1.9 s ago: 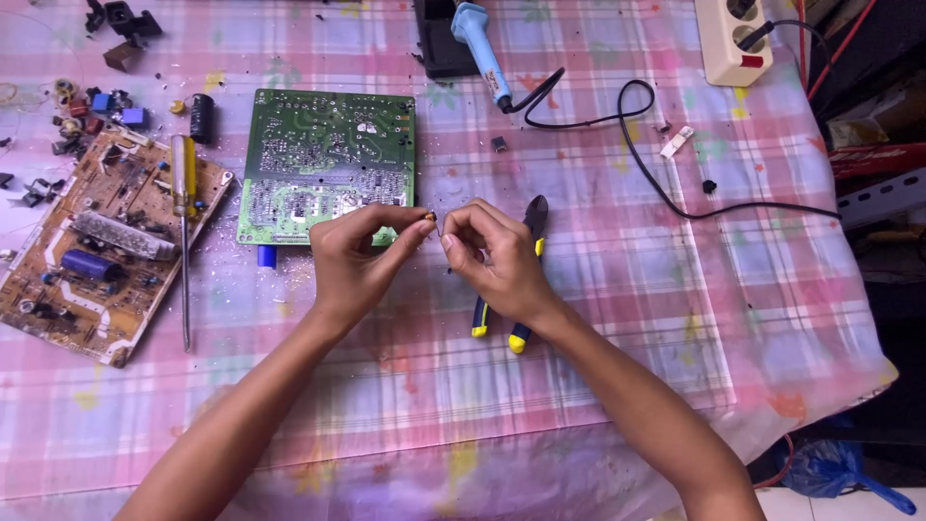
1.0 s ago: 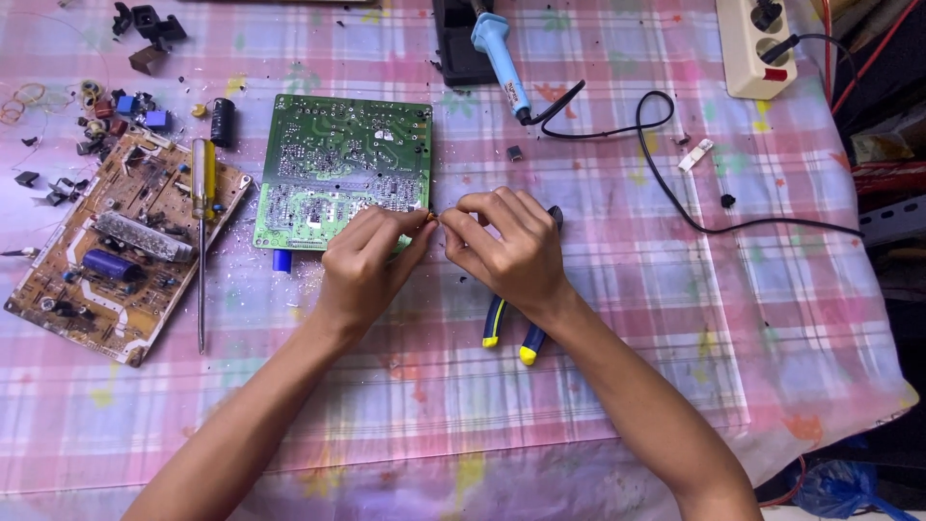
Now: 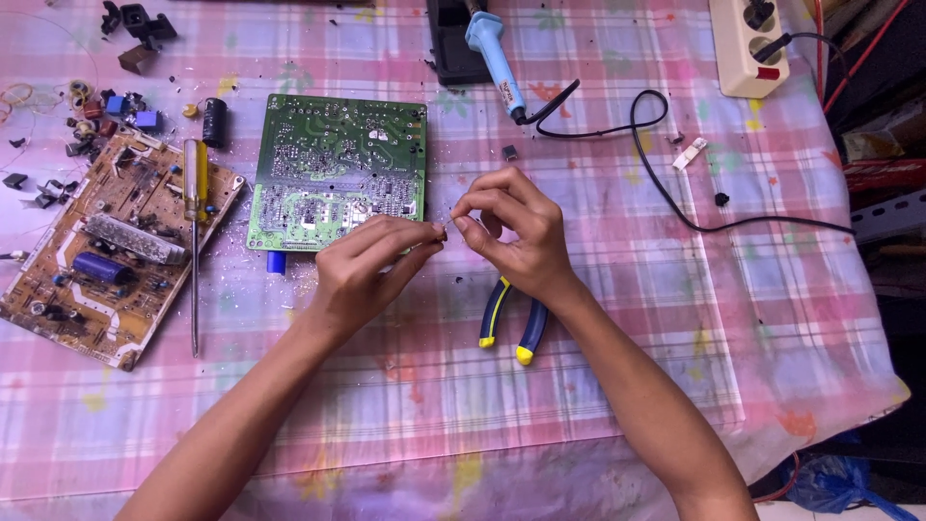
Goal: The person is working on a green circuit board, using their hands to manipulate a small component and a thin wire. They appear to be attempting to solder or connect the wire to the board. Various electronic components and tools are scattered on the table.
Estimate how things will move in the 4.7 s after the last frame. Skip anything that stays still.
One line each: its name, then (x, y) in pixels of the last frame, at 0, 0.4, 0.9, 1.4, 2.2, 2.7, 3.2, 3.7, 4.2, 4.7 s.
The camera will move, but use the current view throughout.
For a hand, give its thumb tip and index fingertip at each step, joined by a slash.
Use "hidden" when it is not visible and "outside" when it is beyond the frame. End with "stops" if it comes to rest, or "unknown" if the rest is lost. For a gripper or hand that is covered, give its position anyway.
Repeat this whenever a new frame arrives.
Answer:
small black inductor with copper winding: (441, 234) (434, 226) (423, 233) (437, 236) (428, 237) (430, 233) (429, 238) (431, 233) (426, 230) (428, 219)
thin copper wire: (447, 221) (440, 230) (435, 237) (446, 231) (442, 235) (446, 232) (443, 231) (441, 229) stops
left hand: (436, 241)/(443, 231) (436, 229)/(443, 222) (419, 226)/(427, 226) (424, 246)/(433, 239) (423, 232)/(432, 261) (431, 234)/(432, 229) (425, 246)/(427, 232) (430, 239)/(429, 232) (422, 237)/(425, 229) (415, 233)/(421, 226)
right hand: (458, 214)/(458, 214) (446, 227)/(441, 224) (448, 229)/(444, 234) (456, 224)/(457, 223) (454, 231)/(454, 227) (458, 229)/(456, 226) (450, 228)/(442, 210) (443, 231)/(443, 232) (439, 236)/(439, 236) (449, 224)/(446, 224)

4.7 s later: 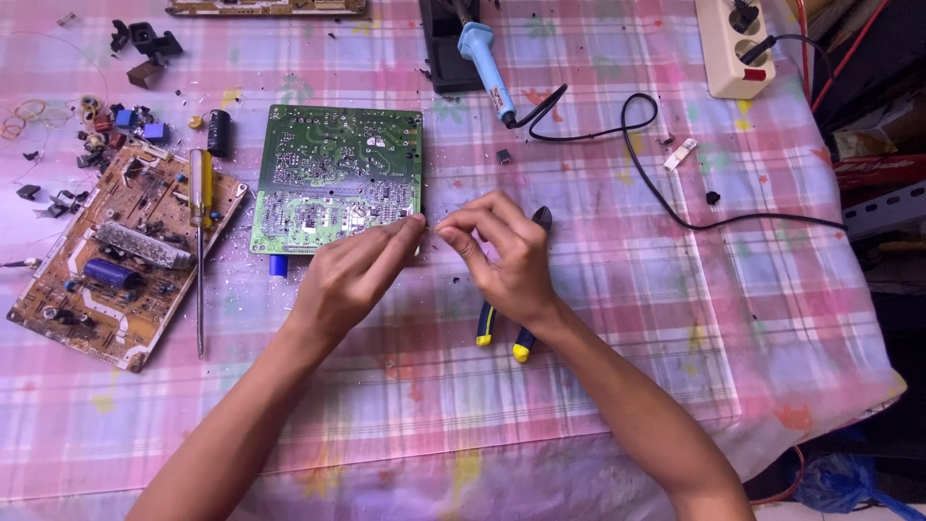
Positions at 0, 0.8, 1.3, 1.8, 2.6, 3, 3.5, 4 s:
small black inductor with copper winding: (422, 221) (416, 240) (423, 240) (421, 245) (412, 223) (421, 228) (413, 237) (392, 220)
thin copper wire: (431, 227) (426, 251) (433, 249) (424, 257) (425, 237) (433, 235) (425, 251) (422, 249)
left hand: (410, 236)/(416, 228) (410, 237)/(411, 234) (422, 258)/(417, 237) (414, 236)/(427, 265) (402, 230)/(408, 221) (425, 239)/(418, 225) (403, 229)/(418, 261) (398, 228)/(390, 217)
right hand: (442, 225)/(440, 226) (439, 250)/(440, 248) (447, 252)/(445, 252) (438, 256)/(434, 259) (441, 235)/(442, 232) (444, 234)/(445, 232) (442, 250)/(443, 249) (439, 245)/(442, 245)

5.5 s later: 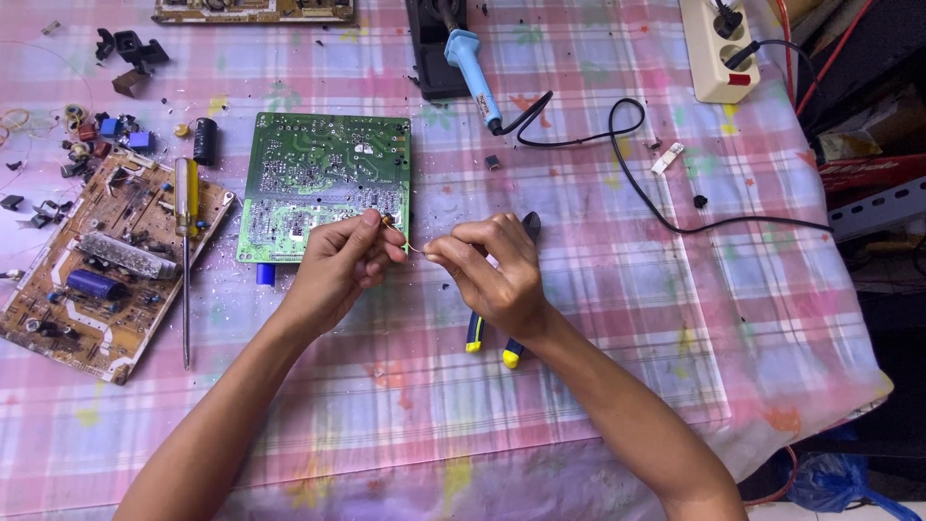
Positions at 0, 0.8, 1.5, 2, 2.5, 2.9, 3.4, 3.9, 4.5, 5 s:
small black inductor with copper winding: (386, 220) (374, 208) (355, 204) (371, 197) (353, 202) (355, 191) (355, 206) (385, 224) (368, 209) (359, 211)
thin copper wire: (414, 247) (408, 246) (407, 243) (412, 239) (412, 239) (412, 233) (423, 222) (444, 206) (437, 208) (432, 208)
left hand: (371, 213)/(402, 238) (346, 209)/(385, 212) (363, 210)/(356, 208) (350, 201)/(386, 198) (361, 205)/(366, 204) (322, 194)/(366, 187) (358, 207)/(370, 204) (393, 234)/(385, 214) (370, 214)/(383, 209) (375, 218)/(362, 204)
right hand: (430, 248)/(431, 249) (428, 251)/(426, 250) (430, 244)/(428, 243) (433, 243)/(431, 243) (436, 243)/(434, 243) (439, 243)/(436, 243) (448, 233)/(446, 228) (486, 192)/(483, 189) (474, 202)/(471, 198) (473, 201)/(470, 200)

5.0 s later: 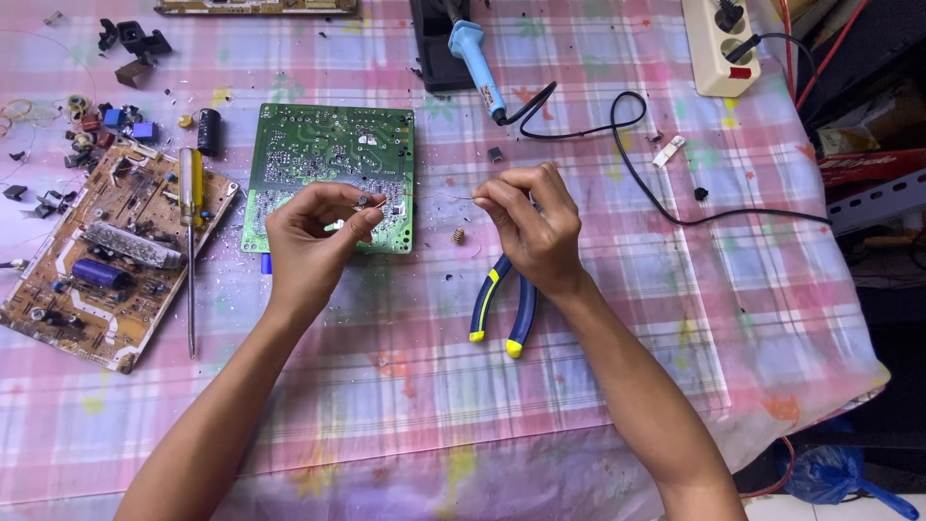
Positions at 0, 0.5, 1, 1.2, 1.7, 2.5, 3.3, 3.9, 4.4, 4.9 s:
small black inductor with copper winding: (365, 201) (367, 207) (374, 203) (371, 205) (365, 201) (355, 200) (418, 243) (411, 244) (409, 237) (413, 245)
thin copper wire: (437, 198) (438, 198) (443, 191) (442, 188) (441, 193) (440, 198) (428, 250) stops
left hand: (380, 208)/(368, 194) (369, 197)/(383, 197) (377, 209)/(389, 199) (377, 207)/(383, 196) (371, 205)/(365, 191) (369, 200)/(320, 200) (423, 251)/(383, 232) (420, 247)/(394, 225) (424, 251)/(409, 196) (416, 243)/(421, 239)
right hand: (479, 190)/(475, 190) (480, 188)/(477, 188) (491, 183)/(485, 180) (488, 184)/(482, 183) (485, 187)/(479, 186) (484, 189)/(483, 187) (430, 237)/(420, 230) (433, 241)/(421, 232) (435, 240)/(425, 235) (437, 242)/(428, 237)

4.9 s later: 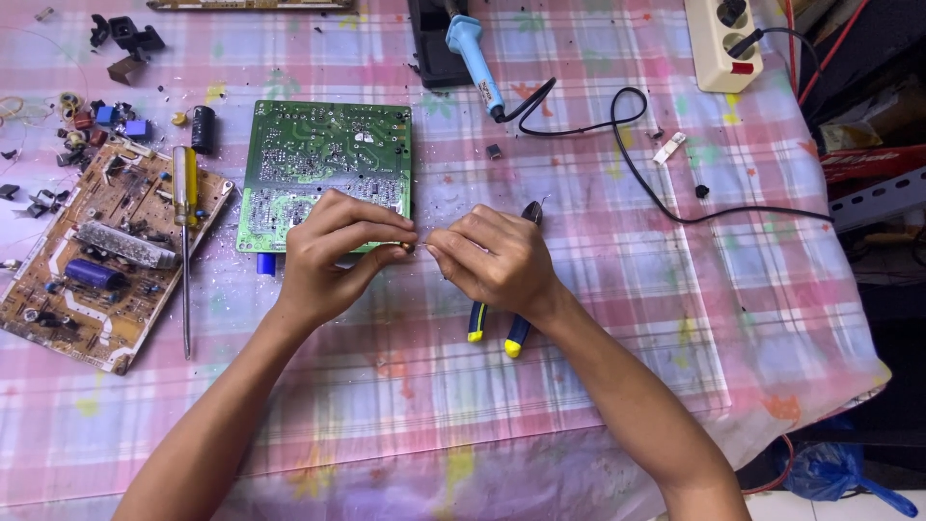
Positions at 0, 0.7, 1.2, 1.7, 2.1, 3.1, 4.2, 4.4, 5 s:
small black inductor with copper winding: (408, 246) (412, 233) (401, 239) (409, 238) (405, 239) (393, 223) (399, 219) (399, 220) (385, 224)
thin copper wire: (422, 245) (423, 240) (418, 243) (425, 232) stops
left hand: (411, 244)/(417, 240) (421, 251)/(418, 223) (412, 240)/(409, 233) (413, 240)/(421, 224) (414, 248)/(421, 232) (402, 232)/(400, 197) (396, 220)/(379, 223) (395, 223)/(377, 206) (391, 228)/(334, 234)
right hand: (432, 242)/(423, 237) (432, 239)/(430, 240) (435, 246)/(425, 243) (440, 236)/(430, 233) stops

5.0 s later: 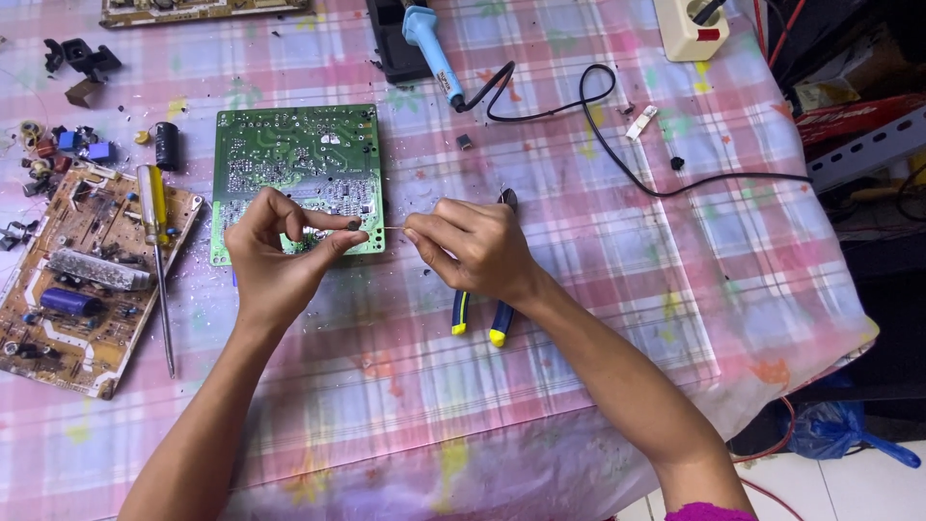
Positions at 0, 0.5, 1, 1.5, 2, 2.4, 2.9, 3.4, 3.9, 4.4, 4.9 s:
small black inductor with copper winding: (354, 226) (360, 212) (358, 227) (357, 230) (355, 229) (352, 232) (352, 222) (374, 235) (381, 243) (376, 244) (367, 219)
left hand: (361, 229)/(303, 240) (355, 221)/(324, 205) (357, 229)/(318, 231) (361, 235)/(311, 237) (352, 229)/(327, 192) (357, 236)/(309, 213) (348, 214)/(308, 251) (380, 232)/(382, 212) (389, 242)/(382, 236) (387, 241)/(378, 234) (372, 226)/(361, 211)

